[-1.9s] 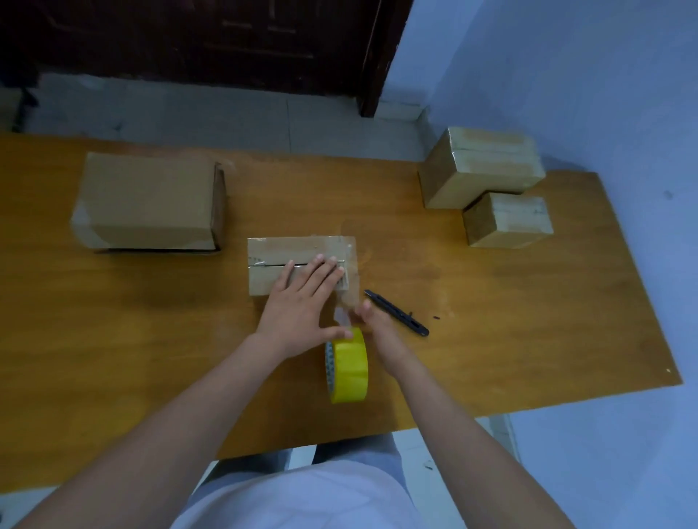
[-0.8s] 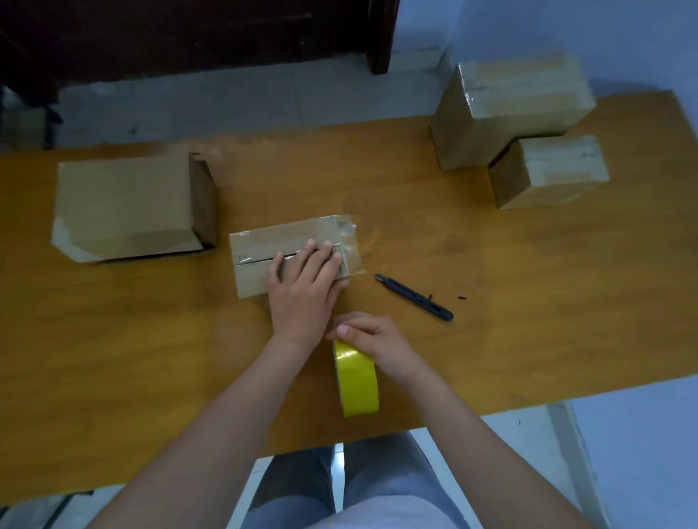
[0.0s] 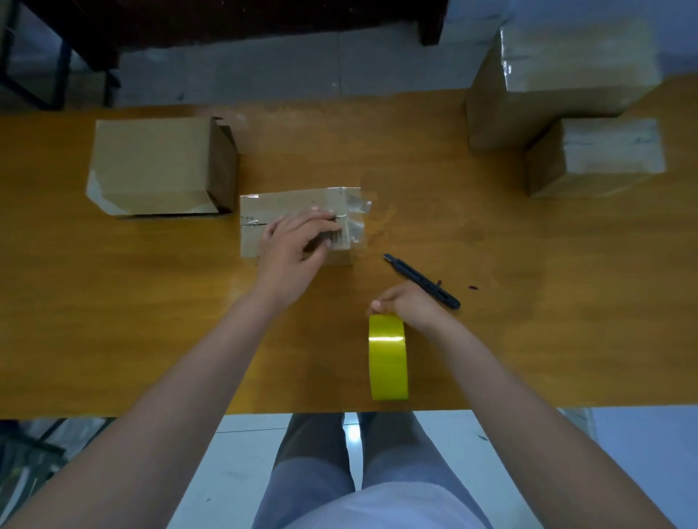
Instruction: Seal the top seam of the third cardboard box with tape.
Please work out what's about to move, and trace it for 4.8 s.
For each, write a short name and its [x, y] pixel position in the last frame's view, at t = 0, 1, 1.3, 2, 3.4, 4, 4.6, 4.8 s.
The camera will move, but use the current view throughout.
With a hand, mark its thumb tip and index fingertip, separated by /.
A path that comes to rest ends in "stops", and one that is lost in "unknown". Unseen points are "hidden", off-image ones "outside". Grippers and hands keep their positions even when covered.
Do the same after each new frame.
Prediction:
yellow tape roll: [387, 357] [366, 319] stops
right hand: [370, 303]/[366, 311] [380, 283]/[376, 246] [394, 235]/[387, 222] [368, 197]/[366, 180] [347, 230]/[341, 210] [337, 242]/[335, 202] [348, 245]/[341, 231] [364, 266]/[369, 256]

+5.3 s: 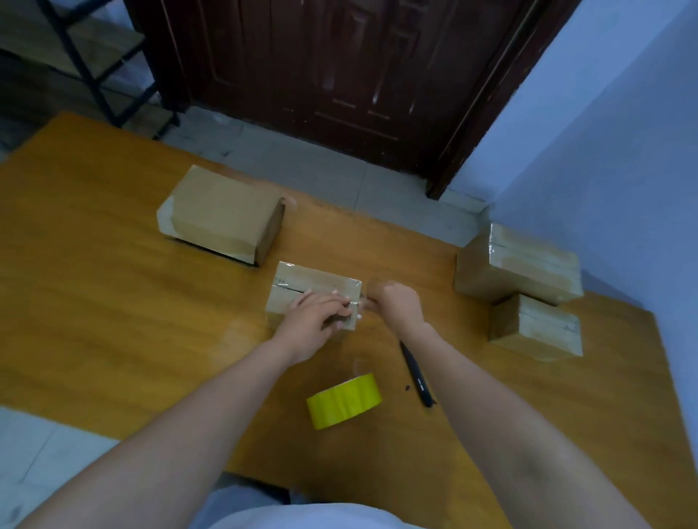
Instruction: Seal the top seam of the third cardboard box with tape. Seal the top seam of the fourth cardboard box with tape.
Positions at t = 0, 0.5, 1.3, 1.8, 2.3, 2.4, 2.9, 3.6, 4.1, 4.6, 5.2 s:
small cardboard box: [313, 298] [317, 299] [457, 301] [485, 299] [472, 297] stops
long cardboard box: [221, 215] [221, 215] [221, 215] [221, 215] [224, 213] [225, 213] [264, 234] [338, 297] [338, 307] [334, 317] [330, 313]
yellow tape roll: [344, 401] [344, 401] [344, 401] [344, 401] [344, 401] [344, 401] [344, 401] [344, 401] [345, 400] [340, 398] [401, 407]
left hand: [340, 319]/[349, 308] [283, 285]/[273, 284] [444, 288]/[435, 284] [424, 261]/[415, 247] [175, 196]/[146, 188] [180, 209]/[168, 207] [219, 189]/[230, 213] [308, 271]/[297, 274] [290, 261]/[276, 247] [320, 308]/[314, 277] [405, 334]/[411, 315]
right hand: [354, 306]/[368, 305] [354, 310]/[353, 302] [460, 307]/[494, 294] [442, 265]/[446, 258] [253, 231]/[275, 215] [251, 232]/[275, 215] [321, 219]/[319, 229] [388, 305]/[388, 309] [373, 374]/[368, 378] [386, 392]/[380, 394] [425, 378]/[429, 378]

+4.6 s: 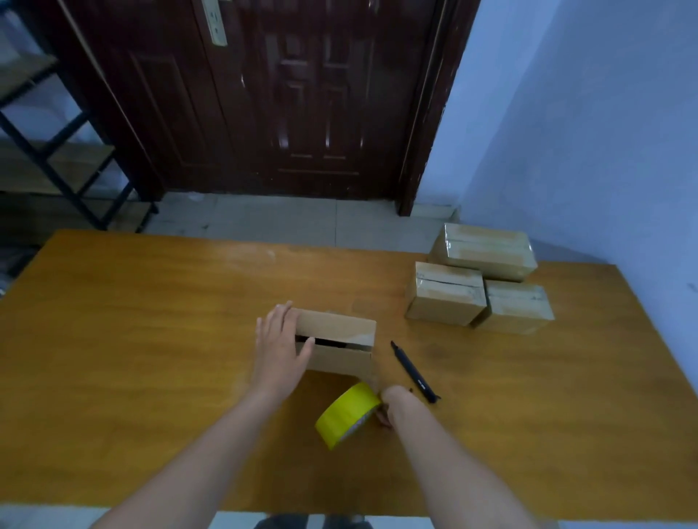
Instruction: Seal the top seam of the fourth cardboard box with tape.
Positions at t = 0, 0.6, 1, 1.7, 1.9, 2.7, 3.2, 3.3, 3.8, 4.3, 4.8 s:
yellow tape roll: [348, 414] [401, 406] [457, 329] [480, 4] [453, 45] [433, 189] [442, 266] [450, 281] [419, 334] [408, 318] [393, 303]
left hand: [309, 337]/[297, 312] [382, 339]/[384, 322] [453, 259]/[453, 271] outside/[381, 1] [352, 36]/[371, 49] [249, 119]/[267, 128] [274, 216]/[288, 223] [264, 221]/[279, 227] [268, 313]/[277, 317] [275, 301]/[287, 305] [268, 302]/[273, 301]
right hand: [389, 398]/[383, 401] [418, 375]/[419, 373] [456, 275]/[461, 277] [468, 18]/outside [446, 90]/[491, 16] [457, 228]/[456, 163] [489, 277]/[487, 229] [492, 300]/[479, 242] [432, 335]/[436, 311] [439, 332]/[428, 307] [427, 314]/[411, 290]

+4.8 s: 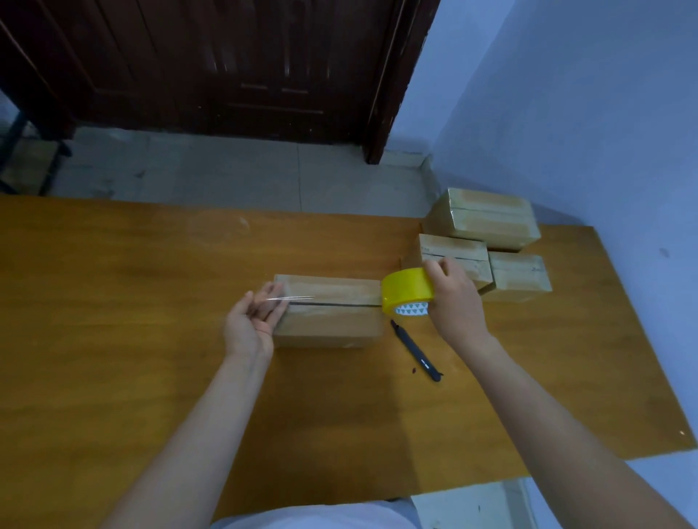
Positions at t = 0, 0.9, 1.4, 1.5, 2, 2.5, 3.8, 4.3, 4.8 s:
long cardboard box: [327, 310] [327, 310] [327, 310] [327, 310] [326, 309] [276, 314] [274, 301] stops
yellow tape roll: [410, 291] [409, 300] [410, 303] [409, 305] [406, 308] [353, 337] [370, 381] stops
black utility knife: [417, 350] [417, 350] [417, 350] [417, 350] [417, 350] [417, 350] [407, 340] [393, 322] [362, 331]
left hand: [257, 294]/[265, 294] [248, 292]/[262, 290] [247, 293]/[253, 296] [252, 299]/[257, 302] [272, 303]/[278, 316] [269, 276]/[252, 254] [365, 344]/[308, 300] [366, 345]/[304, 306] [366, 344]/[303, 305]
right hand: [445, 301]/[429, 275] [447, 311]/[426, 286] [443, 312]/[424, 285] [442, 313]/[423, 285] [436, 317]/[420, 290] [372, 353]/[372, 326] [397, 346]/[404, 330] [391, 327]/[381, 312] [363, 336]/[353, 335]

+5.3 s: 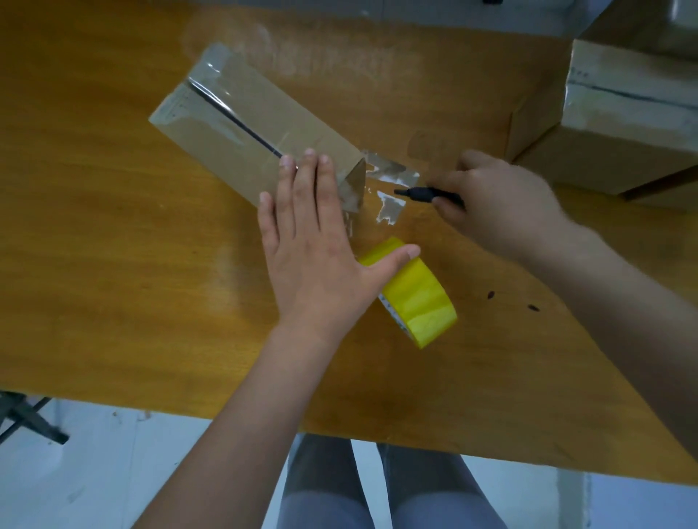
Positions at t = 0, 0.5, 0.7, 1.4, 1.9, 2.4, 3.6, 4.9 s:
long cardboard box: [256, 136] [256, 136] [256, 136] [269, 127] [258, 114] [228, 151] [236, 185] [236, 185]
yellow tape roll: [409, 292] [410, 297] [407, 300] [421, 333] [425, 305] [420, 325] [315, 272] [388, 240]
left hand: [418, 234]/[315, 152] [413, 236]/[323, 146] [381, 217]/[326, 142] [334, 200]/[331, 168] [347, 272]/[384, 134] [298, 230]/[335, 110] unknown
right hand: [431, 189]/[424, 174] [356, 233]/[341, 233] [357, 241]/[339, 240] [401, 277]/[382, 265] [419, 231]/[402, 210] [440, 240]/[421, 215] outside [365, 149]/[394, 217]

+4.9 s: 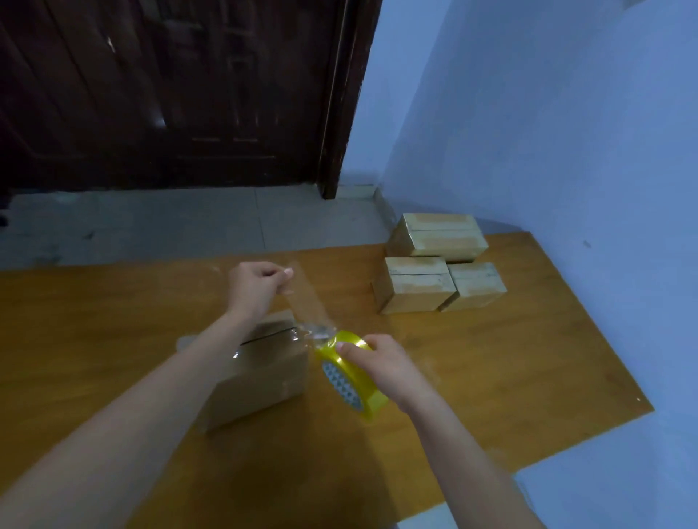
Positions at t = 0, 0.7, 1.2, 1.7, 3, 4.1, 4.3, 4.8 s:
yellow tape roll: [351, 374] [329, 413] [324, 423] [326, 423] [321, 434] stops
black utility knife: [353, 343] [353, 343] [353, 343] [353, 343] [345, 343] [357, 371] [354, 378] [382, 411]
left hand: [289, 275]/[290, 280] [291, 300]/[290, 302] [294, 314]/[289, 324] [283, 319]/[278, 322] [316, 401]/[290, 357] [317, 399]/[287, 353] [317, 399]/[286, 354] [303, 383]/[295, 343]
right hand: [333, 342]/[348, 363] [314, 388]/[318, 404] [309, 393]/[312, 404] [316, 396]/[320, 395] [351, 346]/[360, 330] [365, 376]/[363, 367] [358, 384]/[354, 359] [301, 403]/[296, 399]

